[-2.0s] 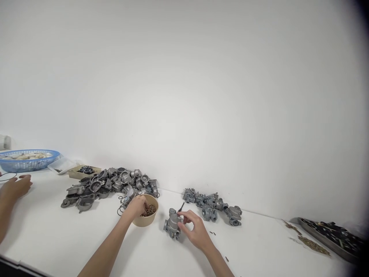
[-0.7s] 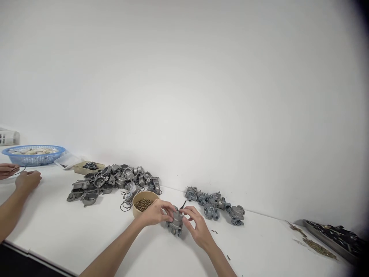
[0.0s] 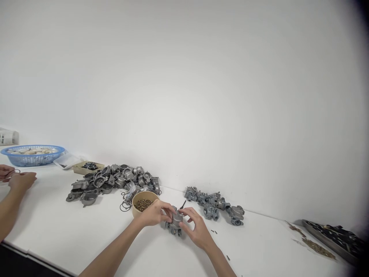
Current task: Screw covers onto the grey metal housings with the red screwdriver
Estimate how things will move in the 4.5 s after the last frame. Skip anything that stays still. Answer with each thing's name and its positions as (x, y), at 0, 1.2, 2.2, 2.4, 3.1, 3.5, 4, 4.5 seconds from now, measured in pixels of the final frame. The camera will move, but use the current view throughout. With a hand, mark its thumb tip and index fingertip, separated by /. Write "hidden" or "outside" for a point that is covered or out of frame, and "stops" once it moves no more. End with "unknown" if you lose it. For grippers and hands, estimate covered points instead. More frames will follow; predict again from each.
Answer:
small brass screw: hidden hidden hidden hidden (164, 197) (181, 215) (183, 218) (183, 221)
left hand: (173, 221)/(176, 217) (171, 218)/(174, 222) (158, 202)/(160, 202) (148, 210)/(149, 206) (163, 198)/(166, 197) (178, 216)/(185, 214) (181, 234)/(180, 214) (178, 236)/(180, 215)
right hand: (181, 221)/(178, 213) (186, 213)/(178, 211) (180, 224)/(179, 214) (180, 223)/(180, 215) (181, 221)/(179, 213) (181, 216)/(178, 214) (184, 214)/(185, 217) (184, 218)/(183, 219)

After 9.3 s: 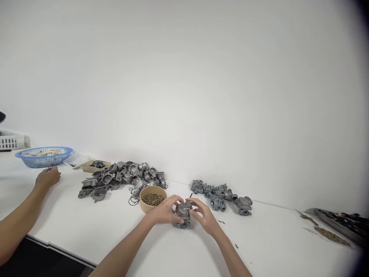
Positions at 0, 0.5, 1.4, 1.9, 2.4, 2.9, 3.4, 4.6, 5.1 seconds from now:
red-handled screwdriver: (189, 200) (189, 200) (188, 196) (208, 193) (204, 194) (205, 194) (205, 193) (194, 193) (193, 192)
right hand: (190, 208)/(186, 201) (192, 217)/(190, 217) (189, 205)/(184, 204) (212, 190)/(218, 178) (206, 192)/(211, 178) (206, 192)/(212, 178) (205, 193)/(211, 178) (196, 187)/(195, 178) (195, 187)/(194, 178)

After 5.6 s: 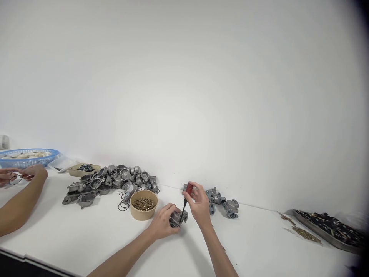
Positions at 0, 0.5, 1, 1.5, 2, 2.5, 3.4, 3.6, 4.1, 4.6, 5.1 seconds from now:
grey metal cover: (176, 216) (173, 214) (174, 212) (175, 208) (177, 204) (184, 197) (174, 211) (174, 212) (175, 214) (172, 215) (171, 215)
red-handled screwdriver: (186, 197) (198, 202) (188, 213) (189, 210) (191, 208) (197, 209) (190, 212) (189, 212) (189, 213) (190, 204) (198, 199)
left hand: (178, 228)/(180, 214) (177, 224)/(175, 211) (176, 223)/(175, 207) (174, 221)/(173, 201) (174, 210)/(171, 203) (173, 206)/(171, 208) (164, 202)/(169, 202) (170, 205)/(174, 202) (172, 211)/(175, 209) (175, 228)/(176, 212) (173, 227)/(175, 212)
right hand: (186, 191)/(189, 184) (194, 198)/(190, 197) (181, 216)/(177, 208) (181, 210)/(179, 205) (182, 207)/(180, 202) (187, 201)/(186, 196) (183, 214)/(178, 208) (182, 215)/(178, 209) (181, 219)/(178, 212) (189, 205)/(184, 196) (204, 191)/(206, 185)

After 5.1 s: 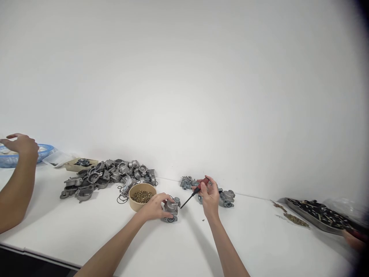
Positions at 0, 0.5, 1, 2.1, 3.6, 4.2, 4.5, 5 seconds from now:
red-handled screwdriver: (197, 190) (195, 190) (193, 189) (179, 187) (180, 186) stops
right hand: (203, 182)/(205, 176) (200, 183)/(202, 175) (198, 183)/(199, 174) (180, 178)/(177, 174) (182, 179)/(178, 174) (182, 181)/(178, 174) stops

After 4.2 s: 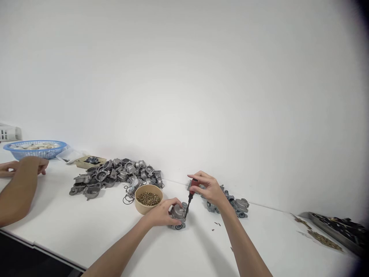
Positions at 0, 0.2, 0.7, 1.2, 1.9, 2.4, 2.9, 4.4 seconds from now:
right hand: (192, 186)/(188, 178) (192, 185)/(188, 178) (192, 187)/(187, 177) (191, 187)/(187, 178) (190, 189)/(189, 179) (192, 186)/(187, 178) (191, 188)/(188, 178) (185, 187)/(181, 177)

